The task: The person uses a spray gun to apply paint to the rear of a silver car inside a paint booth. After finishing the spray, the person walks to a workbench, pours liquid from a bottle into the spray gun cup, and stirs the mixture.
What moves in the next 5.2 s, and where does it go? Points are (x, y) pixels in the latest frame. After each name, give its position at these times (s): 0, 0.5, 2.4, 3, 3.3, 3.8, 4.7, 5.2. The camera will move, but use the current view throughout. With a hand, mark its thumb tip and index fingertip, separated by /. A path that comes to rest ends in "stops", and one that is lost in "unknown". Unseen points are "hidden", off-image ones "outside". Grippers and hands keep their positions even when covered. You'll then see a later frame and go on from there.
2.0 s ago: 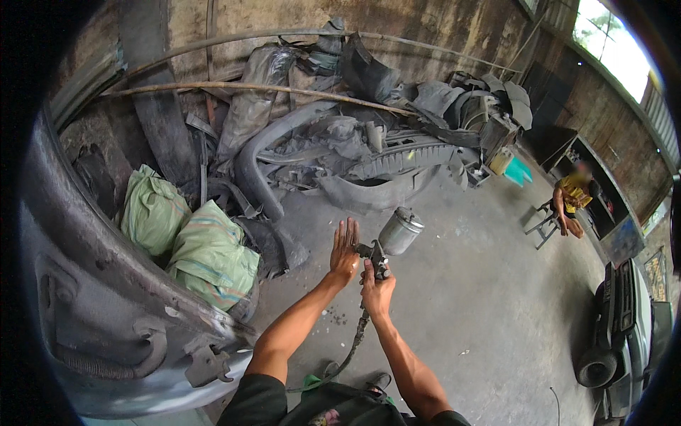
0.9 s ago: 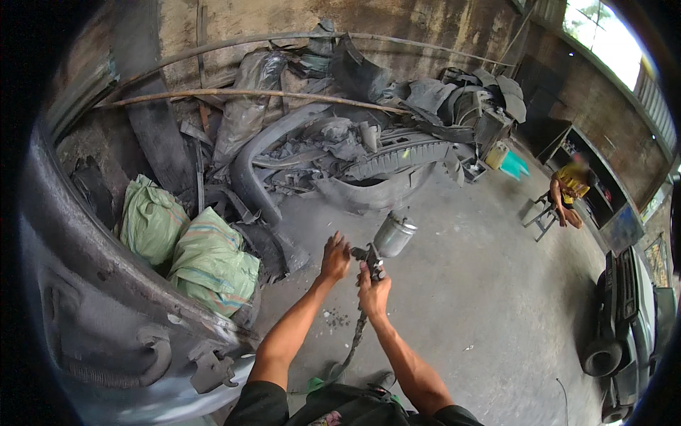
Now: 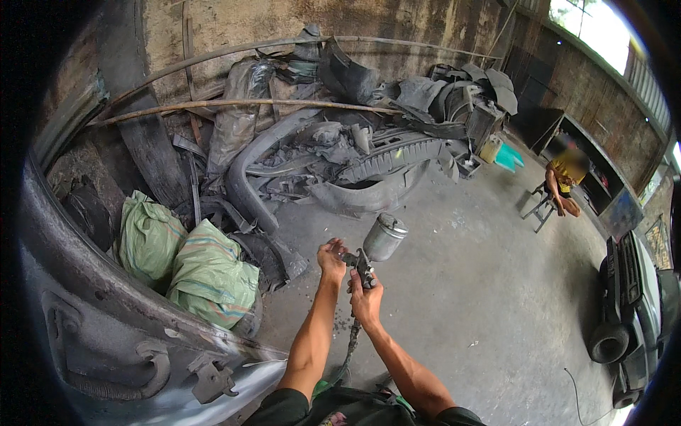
metal spray gun with paint cup: (372, 253) (371, 252) (544, 404) (582, 409) (586, 416) outside hidden hidden
round metal cup lid: (393, 225) (393, 224) (557, 392) (596, 403) (600, 409) outside hidden hidden
left hand: (325, 242)/(331, 237) (335, 236)/(334, 236) (561, 404)/(579, 391) (592, 408)/(597, 406) (598, 412)/(600, 412) outside unknown
right hand: (352, 271)/(352, 275) (351, 269)/(351, 272) (528, 413)/(539, 409) (565, 411)/(571, 411) (571, 414)/(577, 415) outside unknown

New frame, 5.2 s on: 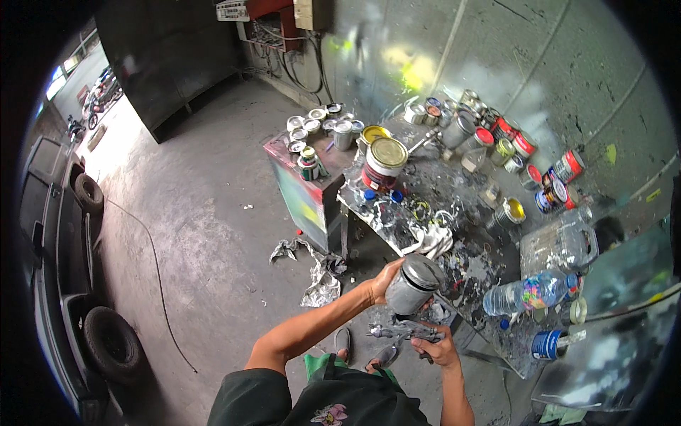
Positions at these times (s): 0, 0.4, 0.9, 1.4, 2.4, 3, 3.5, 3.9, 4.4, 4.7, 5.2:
metal spray gun with paint cup: (405, 308) (407, 281) (406, 288) (392, 296) outside outside outside outside outside outside outside
round metal cup lid: (422, 272) (412, 243) (419, 249) (396, 252) outside hidden outside outside outside outside outside
left hand: (409, 251)/(433, 275) (389, 240)/(395, 234) (401, 225)/(421, 235) (354, 276)/(357, 255) outside unknown
right hand: (411, 345)/(412, 333) (395, 312)/(399, 307) (412, 324)/(414, 319) (405, 330)/(400, 316) outside outside outside outside outside (345, 280)/(342, 279) (417, 229)/(416, 228)

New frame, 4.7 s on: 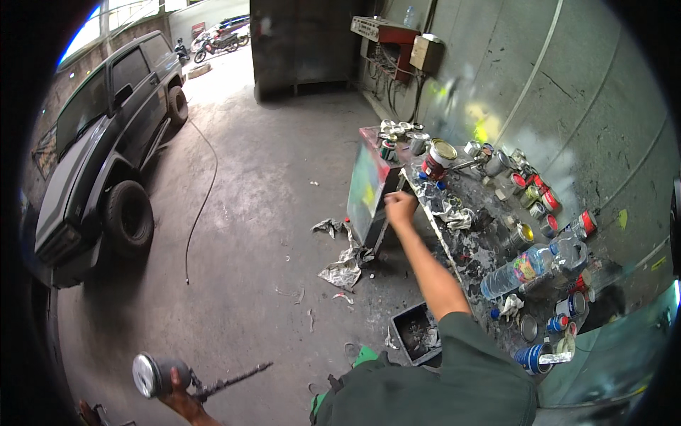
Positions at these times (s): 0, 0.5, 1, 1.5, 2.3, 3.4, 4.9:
metal spray gun with paint cup: (186, 381) (200, 391) (207, 395) (217, 375) (237, 351) (240, 383) (441, 331)
round metal cup lid: (145, 376) (155, 385) (178, 381) (180, 367) (199, 335) (172, 401) (449, 268)
left hand: (173, 371)/(158, 364) (183, 382)/(166, 376) (211, 381)/(194, 378) (211, 358)/(182, 354) (229, 353)/(189, 329) (205, 399)/(177, 352) (447, 243)/(454, 262)
right hand: (384, 201)/(382, 200) (442, 209)/(442, 209) (413, 147)/(415, 148) (360, 234)/(358, 212) (277, 366)/(275, 357) (278, 406)/(275, 395) (433, 363)/(440, 353)

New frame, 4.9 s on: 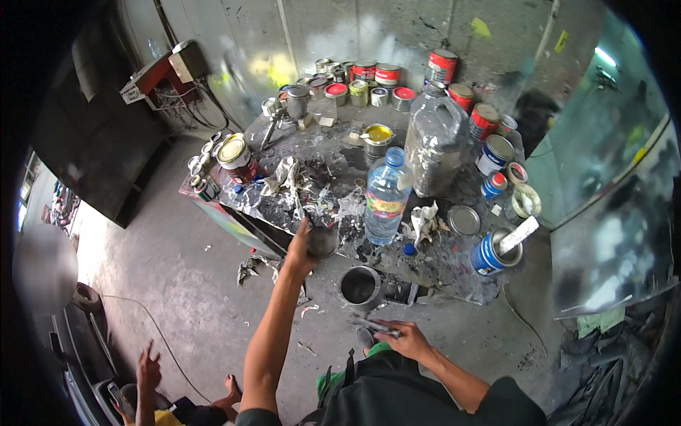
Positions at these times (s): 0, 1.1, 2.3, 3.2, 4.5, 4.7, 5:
metal spray gun with paint cup: (362, 304) (346, 295) (297, 290) (290, 293) (304, 284) (291, 293) (294, 296)
round metal cup lid: (321, 242) (333, 214) stops
white cloth rag: (283, 176) (266, 176) hidden (244, 267) (237, 273) (236, 274) (230, 258)
left hand: (303, 219)/(327, 226) (264, 173)/(273, 169) (254, 323)/(264, 285) (254, 310)/(258, 281) (270, 308)/(274, 277) (243, 284)/(248, 273) (235, 270)/(241, 262)
right hand: (379, 337)/(378, 322) (342, 325)/(347, 306) (323, 315)/(309, 292) (304, 315)/(297, 291) (309, 313)/(306, 294) (302, 326)/(298, 307) (305, 334)/(309, 329)

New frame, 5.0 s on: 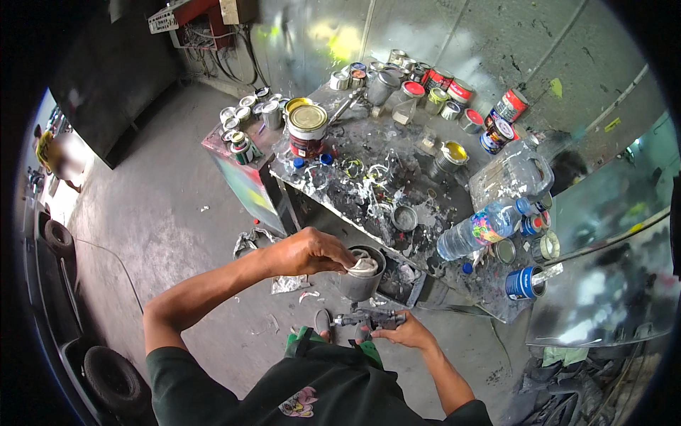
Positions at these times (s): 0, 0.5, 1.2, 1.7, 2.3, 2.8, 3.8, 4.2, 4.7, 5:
metal spray gun with paint cup: (361, 295) (365, 260) (343, 249) (332, 271) (334, 233) (314, 274) (308, 224) (312, 250) (303, 295) (319, 302)
white cloth rag: (362, 263) (342, 232) hidden hidden (276, 228) (309, 245) (290, 234) (270, 225) (282, 262) (285, 285)
left hand: (343, 272)/(350, 264) (341, 245)/(332, 229) (330, 201)/(354, 216) (319, 210)/(346, 270) (271, 231)/(287, 203) (291, 206)/(330, 274) (313, 238)/(269, 209) (323, 261)/(323, 243) (299, 270)/(317, 267) (301, 257)/(331, 259)
right hand: (373, 335)/(372, 329) (364, 309)/(364, 297) (355, 298)/(365, 294) (363, 307)/(357, 297) (342, 288)/(347, 276) (346, 314)/(337, 308) (315, 282)/(323, 278) (327, 297)/(332, 285) (342, 329)/(327, 311) (360, 336)/(345, 319)

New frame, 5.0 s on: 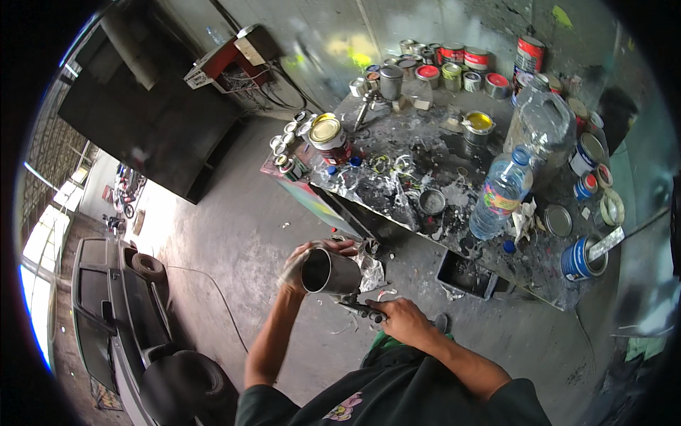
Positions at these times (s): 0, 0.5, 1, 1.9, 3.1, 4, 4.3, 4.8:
metal spray gun with paint cup: (344, 285) (356, 323) (343, 356) (317, 372) (334, 341) (331, 332) (340, 325) (328, 328)
white cloth rag: (298, 266) (329, 283) (301, 344) (257, 383) (283, 345) (315, 345) (286, 345) (289, 349)
left hand: (310, 243)/(342, 244) (308, 264)/(376, 306) (273, 332)/(333, 338) (255, 398)/(253, 363) (275, 357)/(302, 328) (299, 341)/(312, 329) (301, 364)/(302, 349) (289, 354)/(279, 335)
right hand: (383, 319)/(369, 302) (399, 354)/(390, 340) (390, 380)/(374, 366) (342, 407)/(338, 399) (357, 380)/(349, 370) (370, 383)/(358, 370) (380, 376)/(366, 362) (361, 377)/(354, 357)

